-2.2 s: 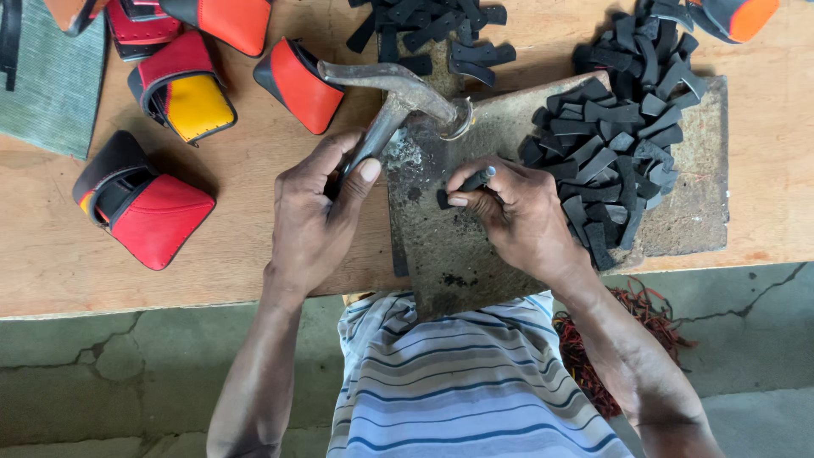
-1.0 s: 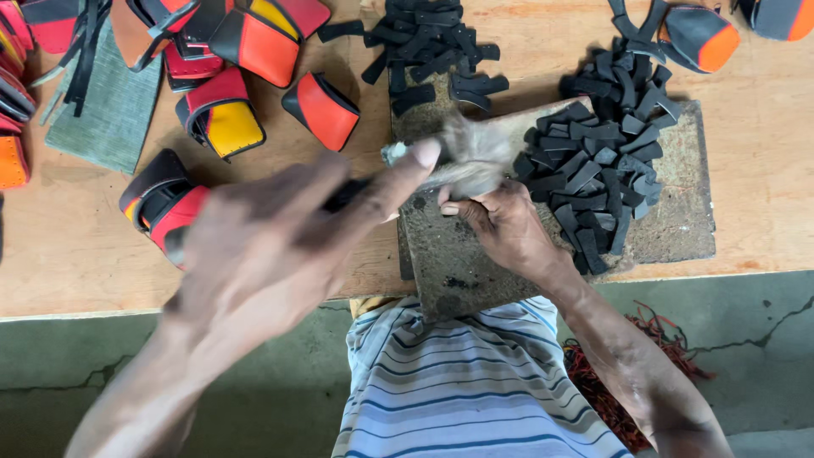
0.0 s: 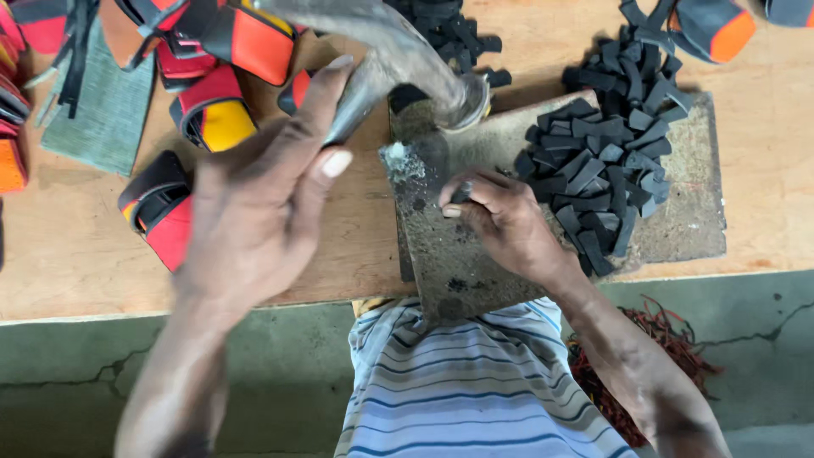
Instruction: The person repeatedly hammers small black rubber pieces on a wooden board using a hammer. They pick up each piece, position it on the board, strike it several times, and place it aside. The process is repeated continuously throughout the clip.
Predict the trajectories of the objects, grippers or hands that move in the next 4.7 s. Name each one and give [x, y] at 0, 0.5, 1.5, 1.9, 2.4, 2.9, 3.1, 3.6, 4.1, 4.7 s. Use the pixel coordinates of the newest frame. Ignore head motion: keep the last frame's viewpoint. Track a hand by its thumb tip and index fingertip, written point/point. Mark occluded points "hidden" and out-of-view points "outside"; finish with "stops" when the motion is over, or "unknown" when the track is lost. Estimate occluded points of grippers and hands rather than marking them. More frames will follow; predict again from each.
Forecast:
metal hammer: [360, 95] [413, 166] [404, 182] [404, 182] [404, 182] [404, 182] [404, 182] [404, 182] [398, 186] [404, 182]
metal hole punch: [460, 195] [472, 199] [538, 176] [509, 223] [513, 210] [534, 182] [533, 187] [491, 195] [483, 198] [470, 198]
small black rubber strip: hidden [448, 217] [464, 208] [459, 89] [429, 77] stops
small black rubber strip: hidden hidden hidden hidden [567, 110] [485, 193] [470, 211] [452, 214] [448, 216] [443, 216]
left hand: [333, 156]/[338, 75] [430, 199]/[415, 158] [446, 223]/[444, 198] [456, 112]/[452, 59] [544, 145]/[547, 145] [469, 212]/[473, 190] [459, 227]/[464, 174] [452, 230]/[438, 164] [378, 206]/[357, 159] [396, 204]/[368, 197]
right hand: [458, 210]/[449, 201] [460, 214]/[453, 202] [513, 187]/[518, 174] [480, 233]/[498, 204] [488, 220]/[498, 203] [506, 192]/[516, 172] [506, 195]/[515, 178] [468, 208]/[472, 191] [459, 214]/[463, 200] [460, 212]/[455, 203]

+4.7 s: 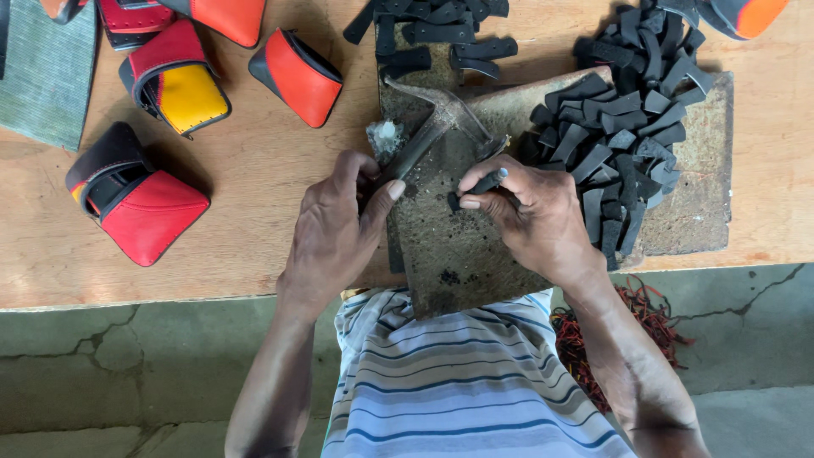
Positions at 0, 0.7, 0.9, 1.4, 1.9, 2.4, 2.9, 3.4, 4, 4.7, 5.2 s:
metal hammer: [407, 155] [403, 154] [382, 132] [429, 160] [385, 93] [409, 86] [417, 152] stops
metal hole punch: [486, 182] [481, 184] [483, 185] [480, 184] [477, 183] [493, 187] [523, 181] [519, 190] [589, 155] [502, 172] [495, 167]
small black rubber strip: [454, 201] [450, 199] [455, 202] [459, 203] [462, 204] [465, 205] [480, 206] [473, 213] [513, 169] [461, 198] [449, 189]
left hand: [401, 184]/[369, 175] [407, 180]/[382, 168] [379, 171]/[366, 160] [346, 206]/[430, 145] [308, 156]/[360, 65] [396, 141]/[396, 68] [477, 217]/[459, 172] [472, 210]/[479, 185] [477, 214]/[493, 146] [455, 212]/[471, 131] [313, 158]/[302, 102]
right hand: [472, 196]/[469, 188] [478, 200]/[464, 185] [469, 198]/[461, 189] [473, 202]/[468, 191] [467, 202]/[466, 192] [471, 204]/[468, 194] [489, 191]/[493, 176] [491, 196]/[491, 187] [551, 163]/[570, 147] [473, 185]/[482, 170] [464, 185]/[473, 168]

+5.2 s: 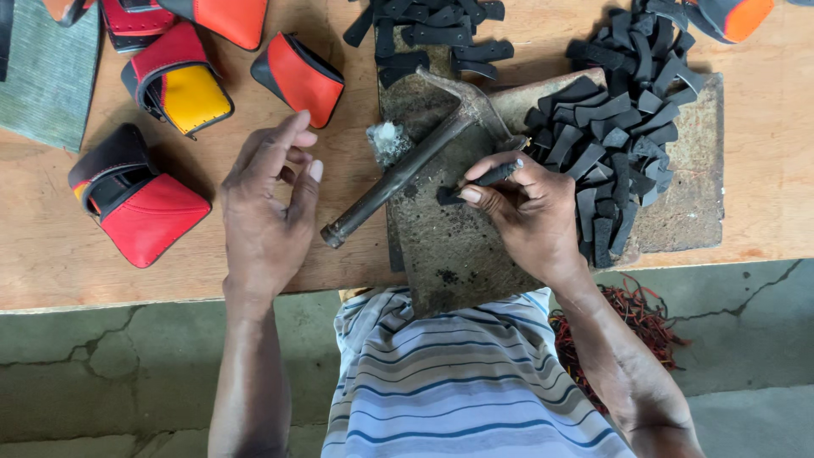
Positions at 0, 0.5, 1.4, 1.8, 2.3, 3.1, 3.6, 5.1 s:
metal hammer: [417, 155] [417, 155] [404, 140] [414, 209] [427, 175] [456, 153] [426, 156] [426, 156]
metal hole punch: [495, 174] [485, 179] [479, 184] [478, 188] [477, 194] [491, 181] [488, 180] [524, 181]
small black rubber strip: [449, 196] [447, 196] [446, 195] hidden hidden [457, 200] [450, 201] [466, 198]
left hand: [315, 167]/[305, 113] [332, 169]/[328, 126] [389, 186]/[380, 184] [347, 231]/[372, 166] [321, 195]/[359, 129] [424, 172]/[423, 128] [443, 216]/[446, 196] [474, 213]/[477, 185]
right hand: [464, 192]/[473, 175] [459, 195]/[470, 183] [458, 197]/[465, 186] [455, 202]/[450, 189] [472, 206]/[478, 203] [468, 204]/[468, 187] [462, 199]/[471, 184] [485, 194]/[510, 174]

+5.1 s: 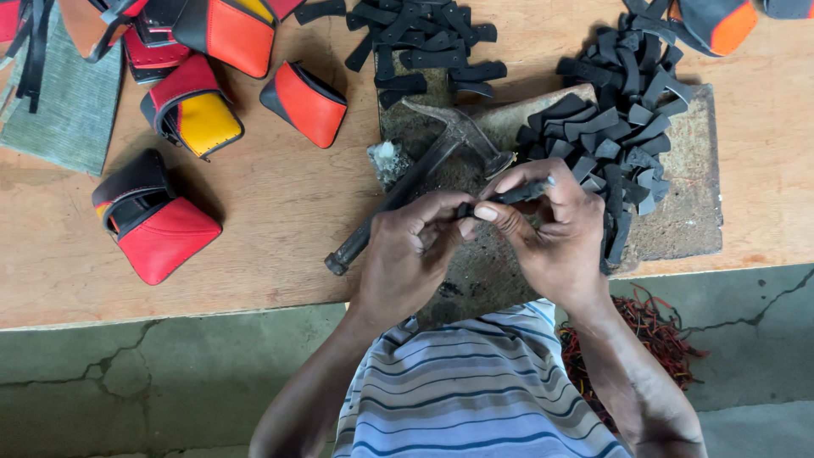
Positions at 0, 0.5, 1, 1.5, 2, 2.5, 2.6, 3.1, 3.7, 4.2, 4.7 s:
metal hammer: [416, 176] [416, 176] [398, 171] [409, 188] [412, 144] [420, 181] stops
metal hole punch: [519, 193] [493, 204] [480, 205] [487, 201] [503, 194] [515, 196] [516, 194] [595, 160] [464, 153] [440, 138] [440, 140]
small black rubber strip: [464, 210] [457, 213] [459, 208] [464, 211] [470, 214] [472, 217] [465, 211] [477, 196] [466, 89] stops
left hand: [472, 224]/[474, 198] [470, 228]/[461, 199] [383, 200]/[367, 194] [340, 216]/[342, 149] [380, 188]/[376, 142] [483, 239]/[474, 190] [478, 221]/[477, 185] [462, 214]/[457, 183] [374, 133]/[371, 102] [371, 167]/[374, 163] [370, 168]/[377, 164]
right hand: [482, 206]/[506, 187] [473, 217]/[475, 198] [469, 212]/[465, 200] [476, 210]/[469, 200] [481, 214]/[474, 202] [490, 212]/[494, 192] [489, 206]/[498, 190] [560, 169]/[577, 162] [449, 165]/[446, 147] [422, 149]/[431, 133] [422, 151]/[432, 133]

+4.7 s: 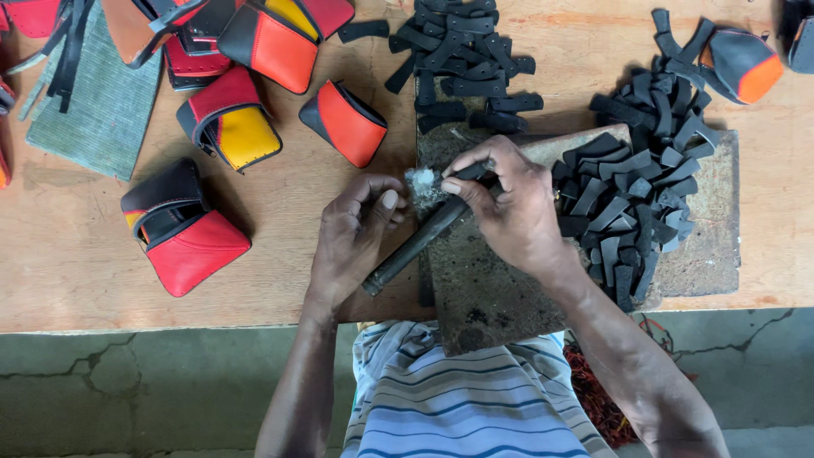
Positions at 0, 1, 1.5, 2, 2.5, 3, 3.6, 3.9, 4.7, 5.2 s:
metal hammer: [436, 224] [436, 224] [436, 224] [436, 224] [436, 224] [436, 224] [436, 224] [436, 224] [436, 224] [456, 173]
metal hole punch: [468, 173] [697, 183] [660, 215] [598, 225] [574, 221] [575, 211] [542, 213] [537, 214] [527, 221] [520, 224]
small black rubber strip: hidden hidden [546, 228] [519, 258] [507, 243] [513, 234] [493, 229] [490, 231] [487, 231] [483, 228]
left hand: [394, 194]/[399, 189] [550, 247]/[567, 221] [540, 250]/[556, 214] [492, 268]/[517, 237] [466, 331]/[501, 281] [496, 276]/[506, 220] [494, 251]/[492, 169] [488, 248]/[486, 167] [399, 220]/[407, 157] [433, 197]/[411, 180]
right hand: [448, 181]/[461, 166] [662, 180]/[673, 168] [633, 213]/[643, 207] [572, 234]/[585, 217] [546, 225]/[560, 210] [550, 216]/[562, 204] [518, 222]/[529, 208] [511, 223]/[520, 211] [501, 227]/[513, 214] [496, 230]/[506, 218]

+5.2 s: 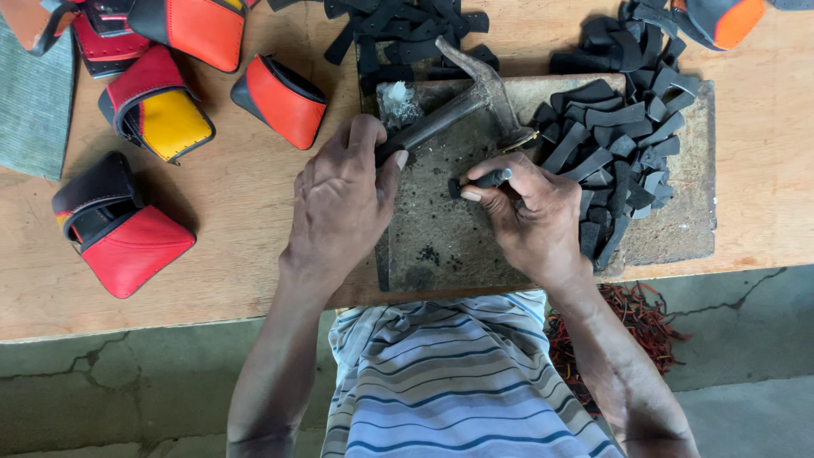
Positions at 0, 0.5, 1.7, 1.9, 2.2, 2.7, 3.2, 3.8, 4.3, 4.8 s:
metal hammer: [420, 130] [410, 101] [250, 117] [433, 171] [434, 181] [427, 151] [428, 139] [428, 139] [428, 139] [411, 158]
metal hole punch: [490, 179] [495, 176] [497, 172] [490, 185] [507, 178] [538, 165] [600, 145] [561, 164] [512, 178] [507, 178]
small black rubber strip: [455, 188] [462, 186] hidden hidden hidden [483, 191] [484, 190] [485, 190] [466, 199] [464, 198]
left hand: [400, 159]/[375, 142] [383, 154]/[359, 149] [311, 193]/[358, 137] [344, 217]/[406, 143] [324, 217]/[377, 160] [409, 191]/[405, 155] [494, 203]/[506, 167] [475, 214]/[463, 193] [436, 227]/[432, 173] [407, 224]/[389, 161]
right hand: [466, 188]/[475, 175] [472, 191]/[478, 179] [483, 188]/[479, 180] [481, 189]/[476, 182] [482, 187]/[476, 181] [510, 182]/[511, 168] [565, 153]/[569, 144] [528, 174]/[535, 161] [481, 190]/[484, 181] [479, 192]/[482, 182]

